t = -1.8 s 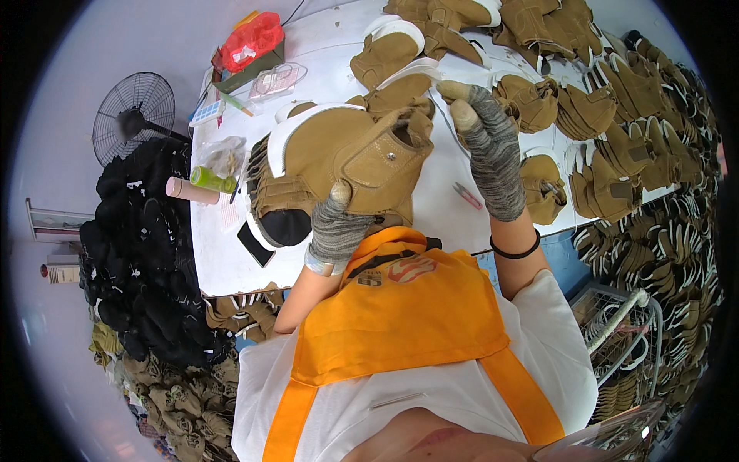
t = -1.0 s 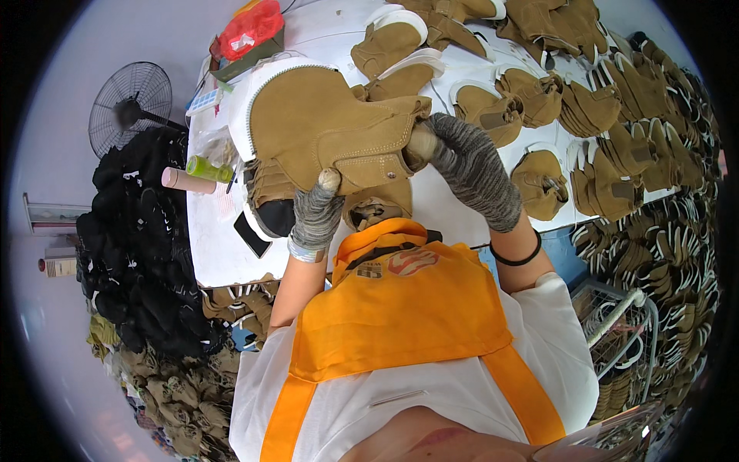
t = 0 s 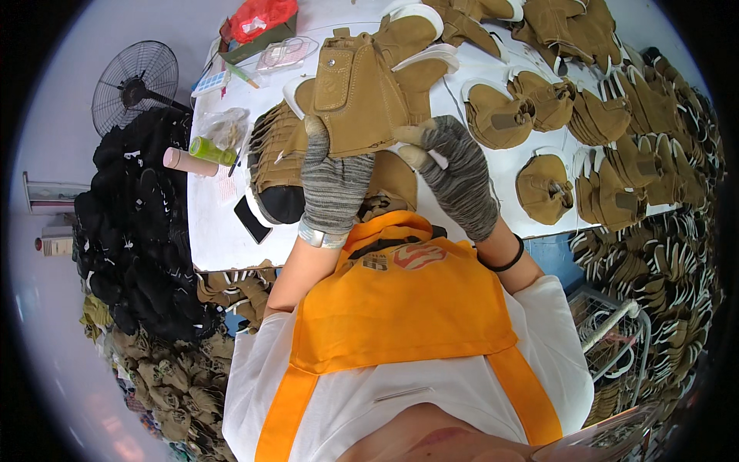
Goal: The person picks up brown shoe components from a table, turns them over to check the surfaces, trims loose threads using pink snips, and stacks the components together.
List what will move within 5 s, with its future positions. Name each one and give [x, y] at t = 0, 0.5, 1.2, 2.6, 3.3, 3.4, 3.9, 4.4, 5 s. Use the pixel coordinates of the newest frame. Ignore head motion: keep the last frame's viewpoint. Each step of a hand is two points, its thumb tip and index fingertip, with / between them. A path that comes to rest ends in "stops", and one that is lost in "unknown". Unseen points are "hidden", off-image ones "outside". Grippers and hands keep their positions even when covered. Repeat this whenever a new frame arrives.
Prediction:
brown boot upper with white toe edge: [356, 95] [346, 113] [369, 121] [369, 127] [264, 142] [247, 155] [242, 176] [290, 147] [379, 192]
left hand: [310, 124]/[343, 98] [298, 133]/[319, 104] [311, 135]/[322, 116] [326, 171]/[338, 133] [286, 204]/[275, 172] [289, 219]/[264, 180] [302, 224]/[275, 184] [329, 195]/[297, 162] [341, 196]/[349, 192]
right hand: [407, 156]/[405, 138] [418, 161]/[403, 150] [409, 157]/[406, 127] [439, 100]/[414, 93] [349, 178]/[354, 111] [332, 191]/[343, 114] [333, 180]/[347, 99] [394, 122]/[385, 97] [408, 186]/[407, 194]

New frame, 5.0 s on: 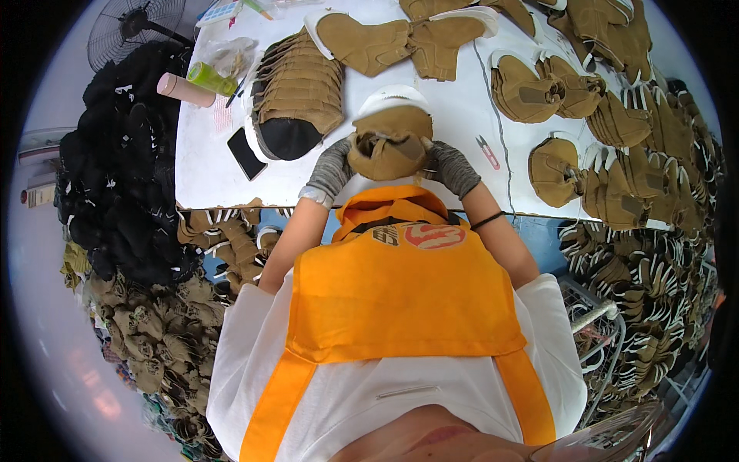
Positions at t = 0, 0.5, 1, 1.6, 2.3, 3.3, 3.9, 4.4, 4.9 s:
brown boot upper with white toe edge: [390, 139] [397, 128] [400, 120] [400, 114] [401, 123] [458, 119] stops
brown boot upper with white toe edge: [361, 44] [361, 44] [361, 44] [361, 44] [368, 31] [374, 19] [403, 35] [409, 34] [431, 24]
pink thread snips: [487, 151] [487, 151] [487, 151] [487, 151] hidden [487, 149] [488, 127] [489, 61] [494, 73]
left hand: [350, 136]/[358, 134] [360, 125]/[368, 140] [388, 145]/[380, 115] [397, 141]/[396, 120] [394, 170]/[399, 129] [362, 27]/[377, 29] [434, 74]/[399, 39] [446, 94]/[409, 41] [456, 105]/[435, 55]
right hand: [425, 137]/[420, 145] [430, 130]/[429, 146] [424, 116]/[422, 109] [397, 131]/[393, 122] [401, 69]/[406, 58] [492, 144]/[497, 138] [496, 80]/[491, 52] [473, 93]/[488, 41] [475, 101]/[487, 51]

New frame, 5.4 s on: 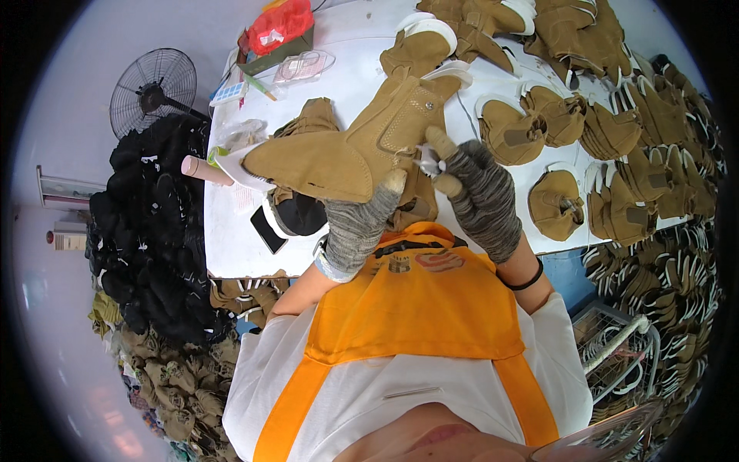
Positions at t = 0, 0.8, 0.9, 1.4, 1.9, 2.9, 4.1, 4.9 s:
brown boot upper with white toe edge: [346, 150] [363, 158] [365, 157] [396, 141] [381, 130] [397, 111] [361, 133] [381, 142]
pink thread snips: [425, 165] [422, 169] [424, 168] [488, 156] [485, 169] [477, 196] stops
left hand: [404, 176]/[375, 141] [418, 197]/[392, 151] [419, 200]/[393, 151] [340, 142]/[376, 132] [318, 143]/[352, 123] [396, 165]/[395, 135] [328, 156]/[342, 126] [335, 145]/[369, 122]
right hand: [433, 181]/[434, 132] [432, 188]/[426, 154] [432, 190]/[428, 155] [490, 166]/[493, 159] [461, 183]/[462, 175] [395, 185]/[397, 171] [439, 147]/[433, 148] [426, 162]/[424, 134]

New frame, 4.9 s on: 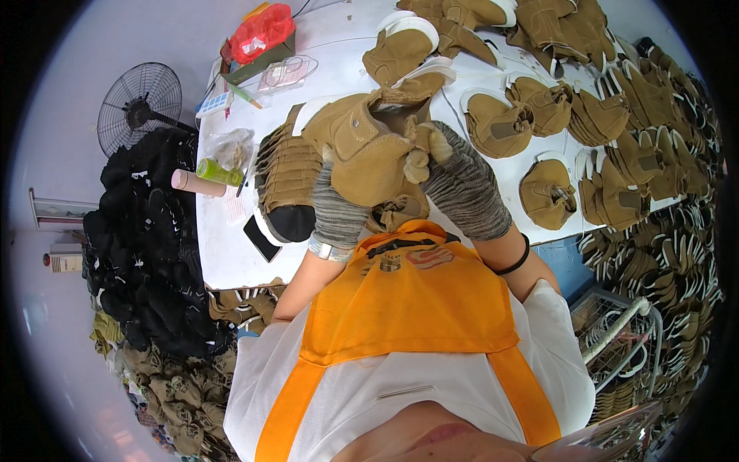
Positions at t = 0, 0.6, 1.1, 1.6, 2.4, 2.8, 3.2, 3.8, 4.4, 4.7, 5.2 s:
brown boot upper with white toe edge: [367, 144] [358, 127] [336, 119] [324, 119] [364, 150] [352, 148] [368, 154] [392, 195] [387, 185] [387, 178] [389, 179]
left hand: [322, 150]/[355, 125] [318, 152]/[345, 129] [321, 165]/[328, 125] [325, 182]/[323, 134] [317, 169]/[354, 144] [327, 157]/[349, 135] [358, 185]/[357, 165] [367, 204]/[368, 200] [401, 209]/[384, 180] [403, 217]/[389, 190] [392, 192]/[388, 179]
right hand: [413, 162]/[410, 134] [442, 149]/[417, 145] [437, 160]/[431, 136] [437, 166]/[439, 145] [424, 130]/[427, 116] [405, 160]/[398, 138] [424, 142]/[408, 142] [422, 190]/[426, 193] [386, 185]/[391, 176] [396, 190]/[396, 186] [398, 177]/[395, 169]

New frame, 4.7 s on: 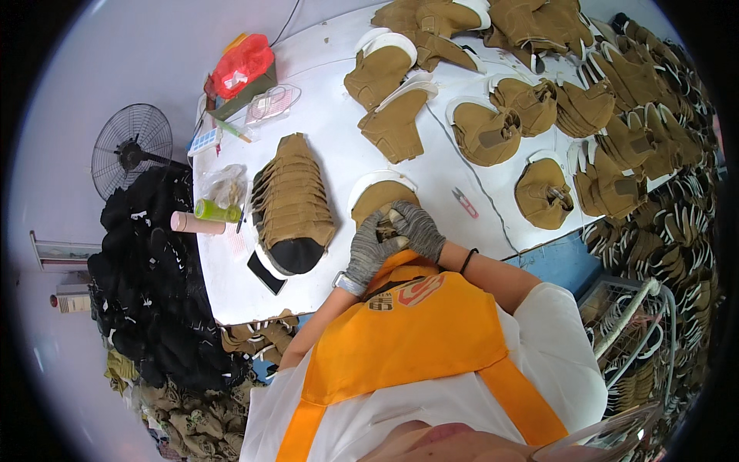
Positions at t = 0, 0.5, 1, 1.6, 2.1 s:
brown boot upper with white toe edge: [382, 203] [385, 203] [388, 202] [393, 215] [393, 215]
brown boot upper with white toe edge: [395, 122] [395, 122] [388, 106] [389, 127] [444, 93]
left hand: [402, 240]/[385, 214] [389, 216]/[383, 203] [387, 215]/[383, 205] [337, 155]/[358, 156] [365, 142]/[368, 139]
right hand: [392, 214]/[392, 210] [393, 199]/[389, 191] [421, 148]/[420, 137] [440, 133]/[436, 128] [489, 114]/[486, 108]

